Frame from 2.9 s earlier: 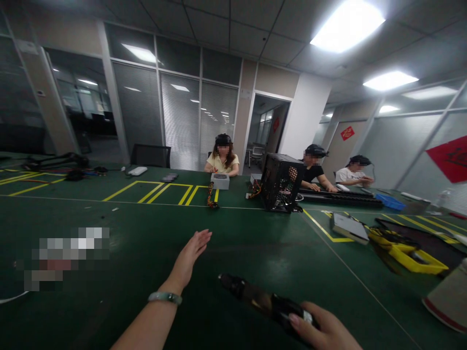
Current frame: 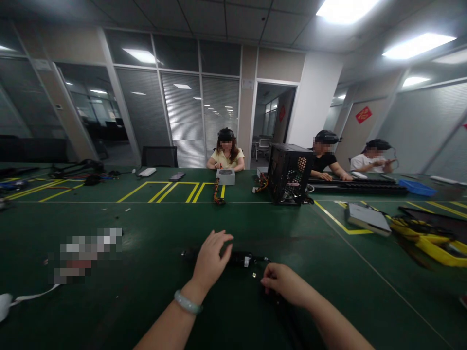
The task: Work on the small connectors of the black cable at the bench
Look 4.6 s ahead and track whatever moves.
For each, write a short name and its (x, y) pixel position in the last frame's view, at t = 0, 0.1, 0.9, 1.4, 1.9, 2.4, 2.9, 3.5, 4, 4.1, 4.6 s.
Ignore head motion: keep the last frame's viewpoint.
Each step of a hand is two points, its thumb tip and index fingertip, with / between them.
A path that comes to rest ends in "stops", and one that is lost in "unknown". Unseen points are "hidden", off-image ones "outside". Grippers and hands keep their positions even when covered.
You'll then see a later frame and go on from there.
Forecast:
black electric screwdriver with cable: (221, 258) (219, 257) (205, 257) stops
left hand: (231, 247)/(231, 239) (249, 261)/(252, 246) (239, 267)/(245, 261) (241, 265)/(243, 261) (240, 265)/(243, 262) stops
right hand: (263, 280)/(262, 283) (261, 278)/(260, 280) (252, 265)/(251, 266) (252, 266)/(251, 265) (253, 265)/(252, 266) (249, 269)/(248, 270) stops

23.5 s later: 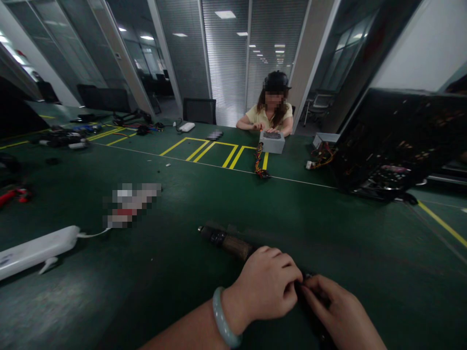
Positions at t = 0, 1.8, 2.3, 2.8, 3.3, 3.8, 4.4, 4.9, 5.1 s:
left hand: (297, 288)/(300, 282) (297, 284)/(296, 281) (299, 285)/(297, 280) (299, 286)/(299, 280) (302, 290)/(303, 283) (300, 297)/(308, 293) (301, 295)/(304, 290) stops

